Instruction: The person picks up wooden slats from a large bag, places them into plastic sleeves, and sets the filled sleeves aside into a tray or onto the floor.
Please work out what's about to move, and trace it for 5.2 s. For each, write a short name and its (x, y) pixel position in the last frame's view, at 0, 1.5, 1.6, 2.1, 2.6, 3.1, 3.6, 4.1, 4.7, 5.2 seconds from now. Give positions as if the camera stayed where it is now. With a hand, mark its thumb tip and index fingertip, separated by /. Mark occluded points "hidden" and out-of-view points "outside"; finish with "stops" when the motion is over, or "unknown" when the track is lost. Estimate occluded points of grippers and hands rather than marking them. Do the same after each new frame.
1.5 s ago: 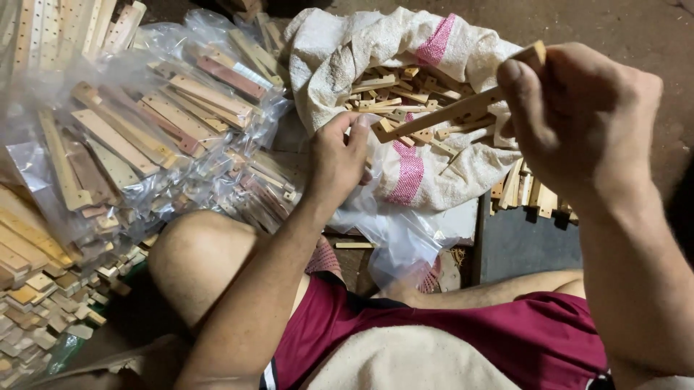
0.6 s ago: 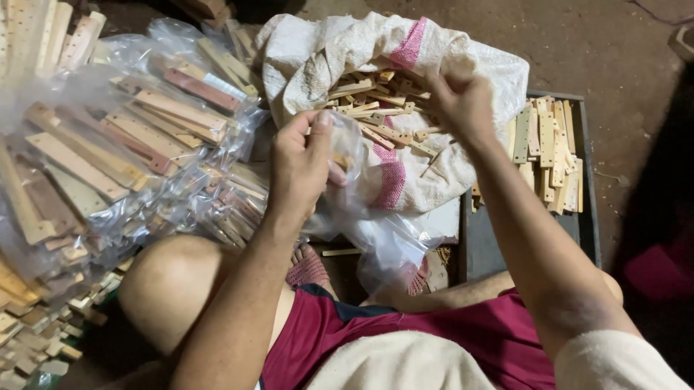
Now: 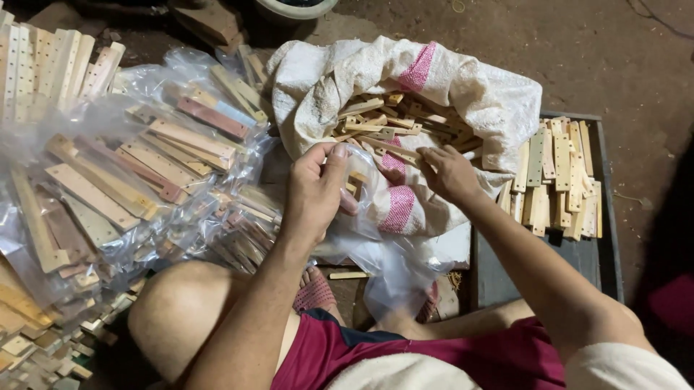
clear plastic sleeve: (356, 190) (356, 199) (364, 196) (377, 195) (396, 196) (470, 139) (475, 124) (481, 123) (466, 231) (439, 225)
notched wooden slat with holes: (390, 149) (487, 150) (479, 204) (386, 208) (401, 237) (467, 170) (451, 146) (475, 176) (479, 288) (433, 260)
left hand: (338, 148)/(351, 152) (352, 161)/(353, 158) (361, 162)/(362, 158) (370, 163)/(384, 165) (397, 176)/(374, 117) (454, 191)/(439, 186) (435, 188)/(424, 174) (464, 186)/(431, 167) (475, 223)/(450, 217) (423, 175)/(424, 194)
right hand: (421, 158)/(417, 154) (573, 123)/(554, 135) (560, 152)/(542, 159) (387, 197)/(396, 202) (431, 185)/(431, 174) (457, 149)/(473, 85) (442, 157)/(459, 128) (486, 126)/(458, 114) (569, 103)/(510, 102) (521, 135)/(485, 159)

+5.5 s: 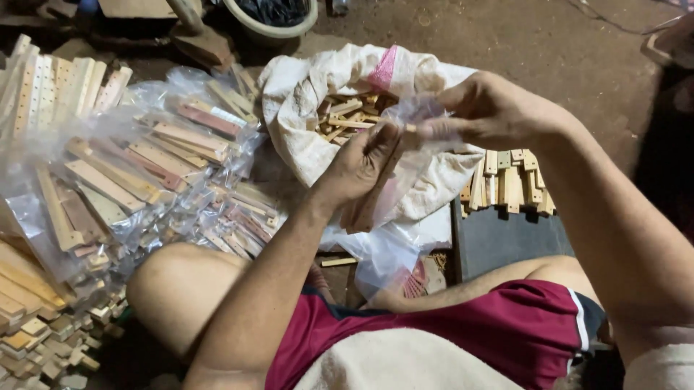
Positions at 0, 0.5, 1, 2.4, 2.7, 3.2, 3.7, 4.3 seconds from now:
clear plastic sleeve: (390, 163) (387, 161) (383, 153) (369, 123) (232, 129) (179, 132) (177, 146) (177, 146)
notched wooden slat with holes: (376, 182) (373, 182) (371, 176) (358, 166) (242, 152) (186, 137) (183, 142) (183, 142)
clear plastic sleeve: hidden hidden hidden hidden hidden hidden (362, 255) (399, 249)
left hand: (385, 131)/(392, 149) (384, 139)/(397, 135) (370, 128)/(379, 136) (369, 174)/(368, 163) (249, 156)/(246, 161) (196, 154)/(191, 152) (251, 138)/(268, 147) (362, 163)/(363, 163)
right hand: (430, 134)/(415, 132) (428, 109)/(418, 105) (417, 145)/(426, 135) (368, 117)/(364, 117) (270, 179)/(267, 158) (214, 155)/(209, 144) (306, 181)/(302, 178) (408, 214)/(410, 218)

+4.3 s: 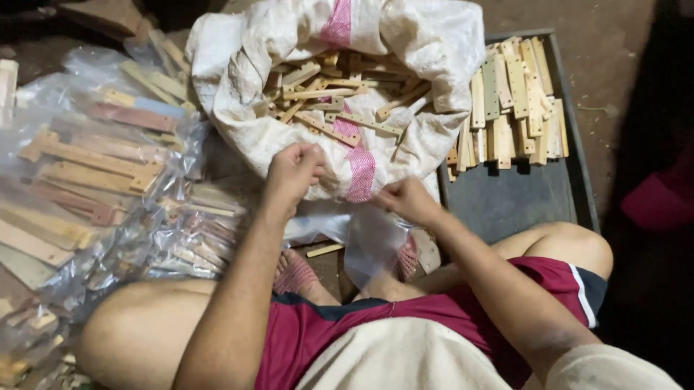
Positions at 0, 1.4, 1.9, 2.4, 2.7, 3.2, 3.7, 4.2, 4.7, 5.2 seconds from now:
clear plastic sleeve: (374, 233) (391, 169) (422, 179) (447, 164) (455, 158) (474, 149) (489, 137) (506, 127) (514, 125) (502, 119)
flat wooden slat: hidden hidden hidden hidden hidden (521, 147) (483, 139) (683, 107) (569, 119) hidden
flat wooden slat: hidden hidden hidden hidden hidden hidden (547, 145) (547, 145) (514, 148) (497, 150)
left hand: (316, 154)/(319, 151) (381, 191)/(380, 181) (437, 132)/(413, 173) (469, 156)/(432, 168) (451, 168)/(435, 152) (460, 128)/(465, 126) (489, 102)/(485, 102) (512, 78)/(505, 89) (534, 84)/(532, 85) (501, 75)/(502, 79)
right hand: (378, 198)/(382, 200) (422, 156)/(412, 150) (435, 162)/(447, 155) (490, 143)/(490, 141) (488, 140)/(492, 148) (558, 94)/(545, 99) (481, 162)/(480, 168) (670, 127)/(686, 108) (558, 96)/(555, 112) (503, 164)/(510, 174)

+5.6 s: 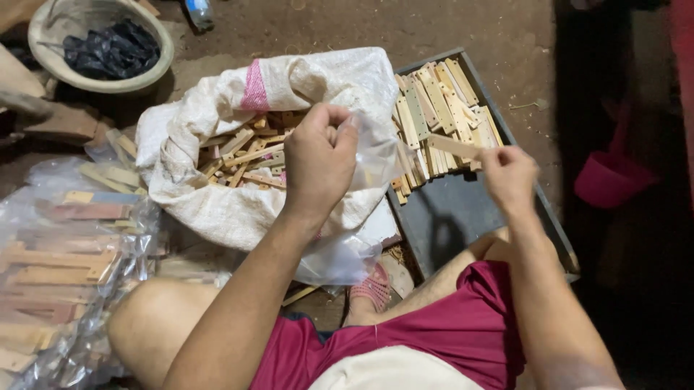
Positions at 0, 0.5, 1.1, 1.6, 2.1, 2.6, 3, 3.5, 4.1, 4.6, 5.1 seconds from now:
clear plastic sleeve: (371, 154) (377, 161) (420, 124) (466, 58) (438, 69) (431, 71) (416, 70) (415, 112) (369, 209) (355, 215) (348, 236)
flat wooden slat: hidden hidden (403, 148) (376, 150) (369, 145) (360, 143) (340, 171) (338, 212) (348, 259) hidden hidden
flat wooden slat: (455, 148) (393, 158) (432, 121) (403, 125) (397, 122) (390, 122) (378, 140) (375, 172) (369, 228) hidden hidden
left hand: (351, 124)/(355, 125) (357, 128)/(358, 132) (378, 118)/(384, 108) (315, 159)/(325, 154) (317, 165)/(321, 151) (321, 171)/(318, 150) (298, 158)/(319, 142) (317, 172)/(314, 156) (364, 182)/(366, 175) (347, 206)/(343, 178) (331, 228)/(330, 213)
right hand: (489, 153)/(488, 158) (416, 147)/(432, 150) (365, 170)/(380, 120) (516, 45)/(475, 50) (495, 33)/(461, 71) (471, 41)/(441, 74) (417, 54)/(399, 94) (433, 100)/(438, 82) (369, 206)/(380, 193) (368, 228)/(378, 212) (361, 212)/(368, 220)

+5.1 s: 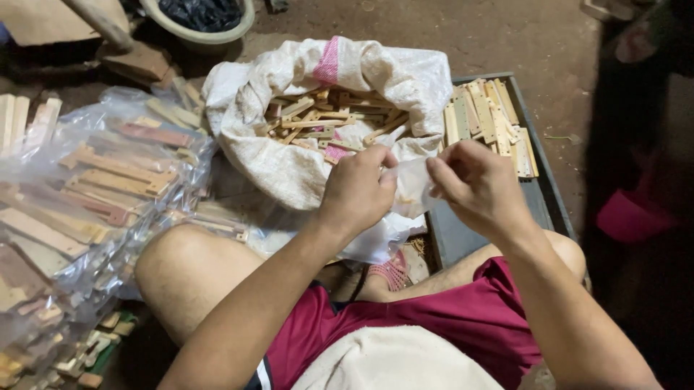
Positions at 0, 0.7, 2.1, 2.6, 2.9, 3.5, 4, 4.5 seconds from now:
clear plastic sleeve: (410, 186) (261, 175) (316, 168) (326, 152) (300, 151) (297, 147) (322, 149) (315, 159)
greenish notched wooden slat: hidden (297, 132) (396, 146) (328, 156) (309, 164) (309, 171) hidden hidden
notched wooden slat with holes: (388, 128) (388, 128) (388, 128) (380, 128) (375, 127) (374, 113) (413, 117) (327, 157)
left hand: (397, 176)/(395, 167) (250, 162)/(257, 151) (303, 145)/(308, 148) (308, 130)/(319, 130) (286, 126)/(301, 128) (284, 126)/(297, 133) (307, 133)/(313, 137) (302, 132)/(316, 137)
right hand: (429, 165)/(432, 175) (379, 156)/(382, 152) (462, 137)/(455, 131) (350, 132)/(338, 116) (371, 131)/(371, 123) (359, 105)/(361, 97) (426, 88)/(429, 76) (318, 137)/(327, 118)

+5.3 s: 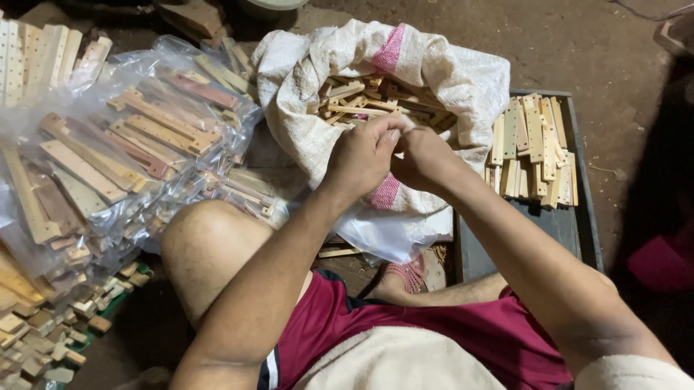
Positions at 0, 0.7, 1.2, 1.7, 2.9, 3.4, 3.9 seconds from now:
clear plastic sleeve: (396, 141) (395, 161) (447, 129) (420, 77) (418, 133) (418, 110) (429, 126)
greenish notched wooden slat: hidden hidden (435, 126) (402, 82) (411, 145) (417, 140) (424, 135)
notched wooden slat with holes: (394, 143) (393, 139) (449, 169) (438, 127) (427, 164) (435, 158) (446, 151)
left hand: (393, 138)/(407, 130) (408, 150)/(390, 109) (439, 180)/(439, 167) (412, 117)/(396, 113) (414, 101)/(425, 69) (420, 90)/(429, 80) (440, 141)/(431, 84)
right hand: (388, 154)/(402, 162) (428, 135)/(429, 146) (509, 39)/(480, 53) (415, 148)/(419, 160) (394, 190)/(398, 177) (426, 100)/(427, 93) (467, 77)/(452, 94)

